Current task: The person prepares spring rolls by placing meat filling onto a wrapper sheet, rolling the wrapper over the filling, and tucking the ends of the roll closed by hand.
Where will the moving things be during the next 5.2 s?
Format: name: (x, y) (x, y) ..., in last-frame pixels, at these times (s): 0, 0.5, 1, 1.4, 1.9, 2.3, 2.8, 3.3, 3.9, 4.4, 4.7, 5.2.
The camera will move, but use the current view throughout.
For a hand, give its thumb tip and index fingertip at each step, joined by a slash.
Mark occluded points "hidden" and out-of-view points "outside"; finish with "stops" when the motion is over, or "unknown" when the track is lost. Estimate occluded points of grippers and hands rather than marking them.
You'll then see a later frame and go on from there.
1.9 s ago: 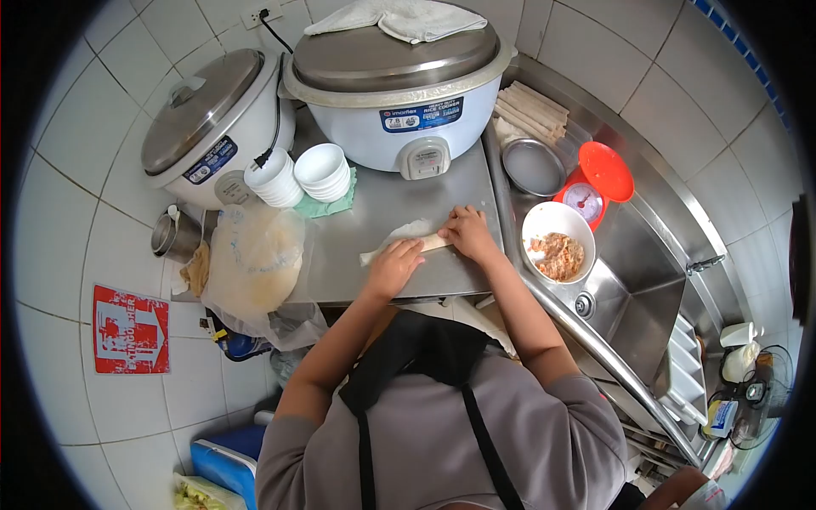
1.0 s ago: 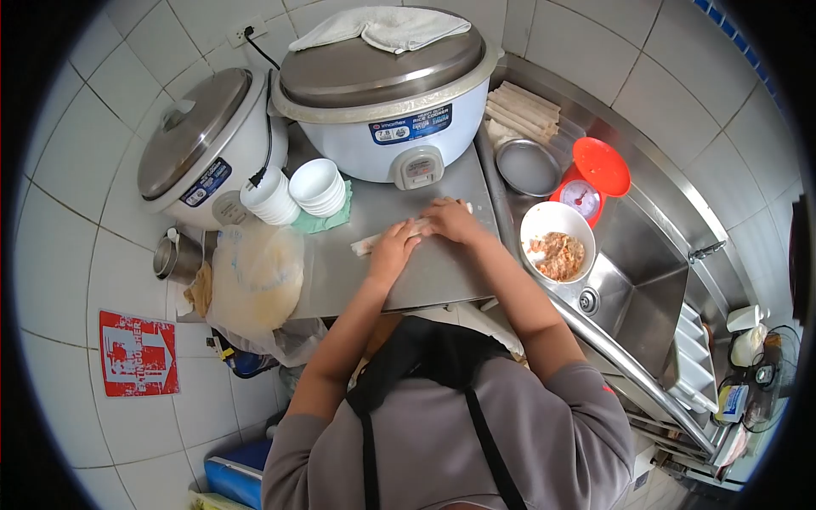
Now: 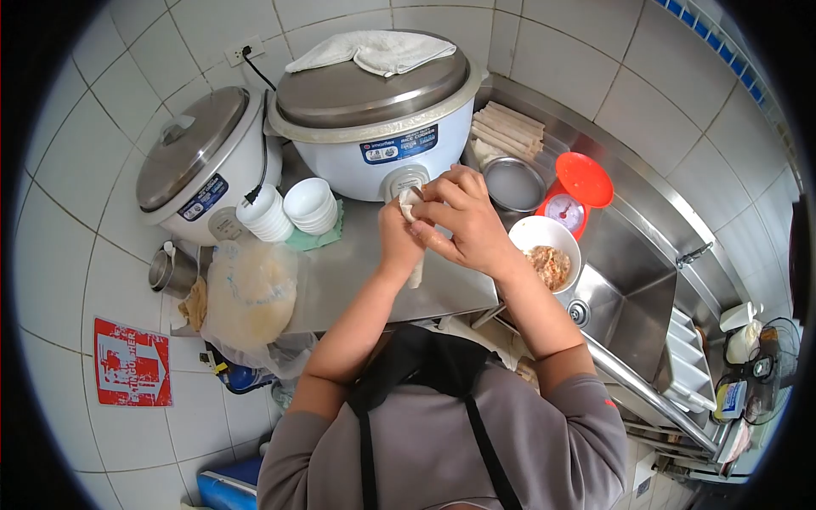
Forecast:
rolled spring roll: (412, 233) (416, 272) (410, 270) (410, 268) (392, 246) (430, 254) (415, 244) (418, 255) (408, 286) (396, 270) (393, 243) (396, 261)
left hand: (437, 211)/(433, 200) (449, 258)/(448, 246) (449, 239)/(445, 229) (440, 233)/(432, 231) (336, 181)/(347, 209) (372, 251)/(440, 249) (439, 228)/(439, 228) (446, 227)/(441, 225) (442, 268)/(447, 255) (426, 230)/(417, 227) (397, 196)/(389, 188) (353, 206)/(358, 194)
right hand: (420, 230)/(416, 211) (446, 241)/(419, 239) (423, 227)/(418, 220) (406, 228)/(385, 208) (403, 275)/(392, 250) (472, 218)/(462, 210) (462, 217)/(457, 198) (427, 247)/(421, 222) (439, 262)/(417, 263) (401, 231)/(397, 220) (381, 244)/(384, 220) (403, 282)/(399, 265)

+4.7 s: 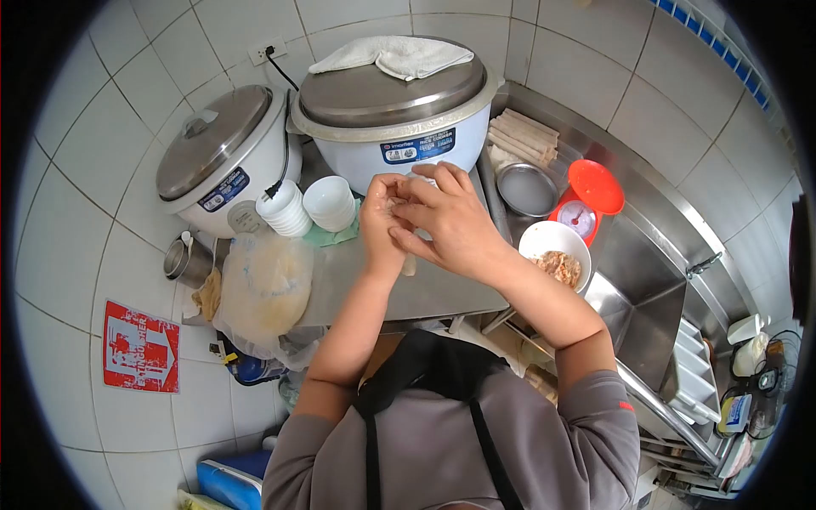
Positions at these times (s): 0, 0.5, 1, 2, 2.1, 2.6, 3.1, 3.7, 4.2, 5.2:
rolled spring roll: (409, 236) (411, 257) (421, 262) (429, 244) (426, 241) (456, 257) (419, 280) (535, 166) (525, 116) hidden
left hand: (415, 192)/(408, 184) (372, 202)/(377, 191) (404, 261)/(398, 243) (437, 256)/(428, 224) (448, 249)/(441, 220) (471, 215)/(461, 219) (378, 220)/(391, 243) (311, 306)/(316, 290) (288, 368)/(290, 359) (274, 300)/(268, 290)
right hand: (399, 236)/(402, 213) (417, 279)/(413, 262) (429, 276)/(428, 257) (457, 249)/(448, 219) (455, 244)/(448, 214) (457, 230)/(459, 207) (417, 292)/(405, 275) (542, 179)/(542, 167) (528, 122)/(529, 111) (572, 91)/(565, 81)

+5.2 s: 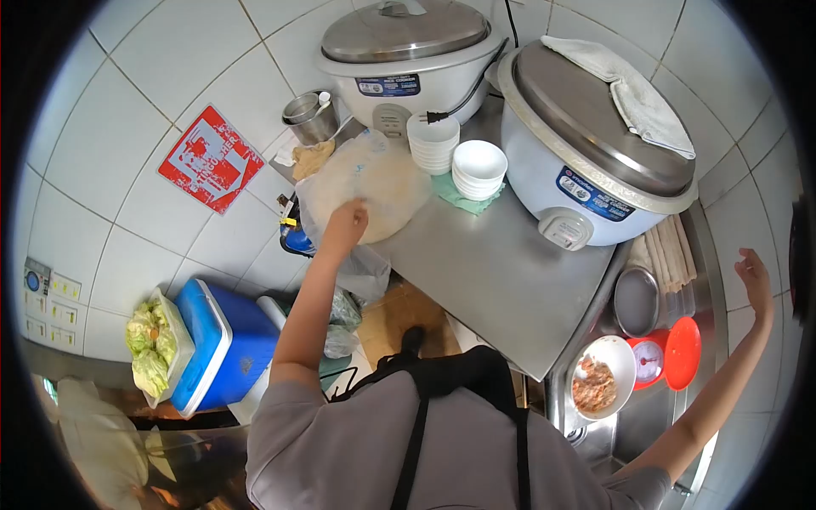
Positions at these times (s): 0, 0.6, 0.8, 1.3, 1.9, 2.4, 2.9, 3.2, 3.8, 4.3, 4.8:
round wrapper sheet: hidden (390, 202) (390, 200) (366, 209) (524, 275) (516, 293) (519, 299) (523, 298) (526, 305) (512, 289) (515, 292)
left hand: (365, 214)/(367, 202) (389, 224)/(385, 215) (385, 223)/(383, 218) (339, 161)/(342, 161) (477, 263)/(489, 255) (475, 283)/(479, 277) (460, 310)/(463, 301) (469, 273)/(469, 267) (477, 276)/(476, 247) (458, 270)/(463, 253) (562, 367)/(566, 356)
right hand: (736, 265)/(739, 251) (403, 202)/(396, 178) (402, 186)/(399, 155) (388, 192)/(390, 167) (563, 300)/(559, 283) (549, 332)/(556, 326) (488, 343)/(501, 329) (484, 294)/(496, 290) (533, 362)/(541, 361) (548, 321)/(557, 315) (603, 376)/(606, 376)

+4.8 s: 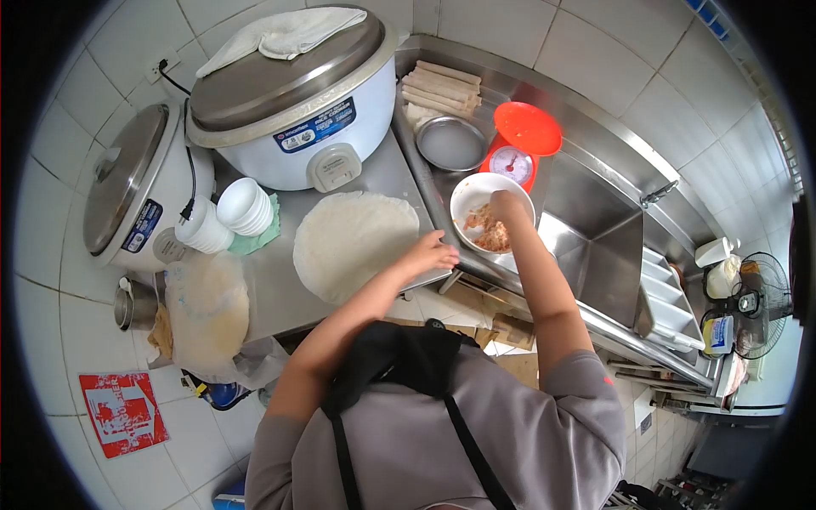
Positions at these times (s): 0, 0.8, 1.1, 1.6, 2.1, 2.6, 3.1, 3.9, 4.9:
portion of meat filling: hidden (477, 230) (521, 175) (532, 132) (531, 131) stops
left hand: (448, 246)/(445, 235) (459, 240)/(455, 224) (381, 244)/(389, 227) (273, 275)/(280, 255) (244, 293)/(258, 266) (252, 288)/(266, 260) stops
right hand: (494, 212)/(497, 209) (470, 214)/(461, 214) (527, 162)/(514, 161) (529, 119)/(528, 116) (494, 214)/(489, 208) (457, 224)/(457, 220) (465, 244)/(472, 241) (475, 245)/(473, 236) (518, 124)/(520, 120)

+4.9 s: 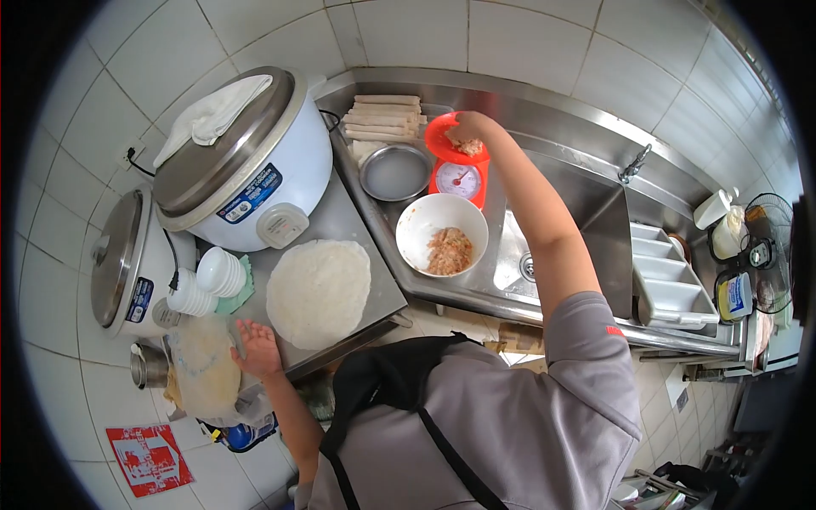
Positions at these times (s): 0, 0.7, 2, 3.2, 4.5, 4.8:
portion of meat filling: (465, 143) (390, 170) (309, 290) (305, 293) (324, 286) (323, 287)
left hand: (230, 348)/(239, 319) (215, 350)/(223, 323) (308, 307)/(300, 286) (285, 312)/(283, 305) (325, 295)/(321, 283) (330, 292)/(329, 283)
right hand: (451, 136)/(455, 130) (383, 189)/(368, 177) (315, 296)/(311, 282) (292, 309)/(294, 298) (333, 295)/(330, 279) (343, 290)/(340, 276)

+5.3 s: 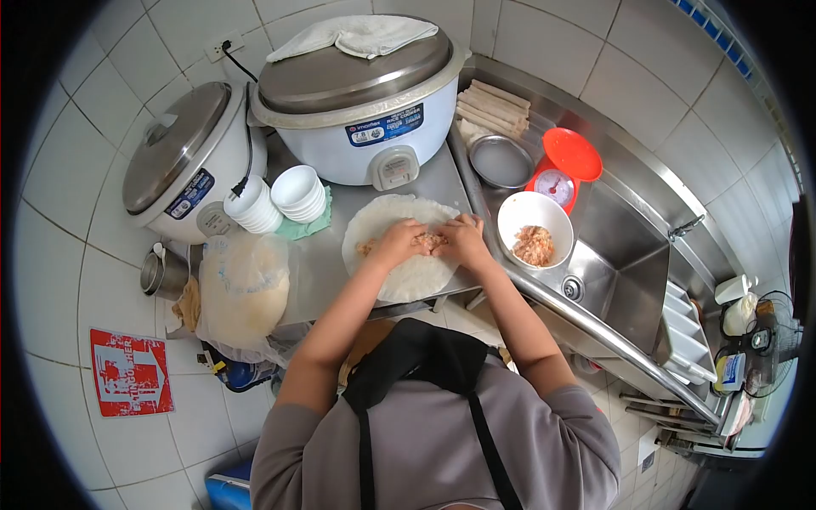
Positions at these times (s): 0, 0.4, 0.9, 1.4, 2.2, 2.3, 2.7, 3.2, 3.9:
portion of meat filling: (416, 244) (415, 244) (403, 242) (400, 244) (398, 250) (394, 253) (397, 250) (411, 246) (420, 241)
left hand: (429, 249)/(429, 233) (426, 253)/(426, 235) (397, 256)/(397, 237) (371, 256)/(372, 241) (373, 274)/(371, 254) (374, 271)/(372, 251) (395, 263)/(394, 247) (421, 251)/(415, 239) (422, 241)/(414, 218)
right hand: (437, 252)/(437, 236) (439, 252)/(438, 237) (410, 248)/(411, 237) (382, 251)/(383, 241) (428, 229)/(429, 218) (417, 244)/(416, 228) (405, 260)/(401, 246) (432, 249)/(426, 233) (448, 233)/(443, 224)

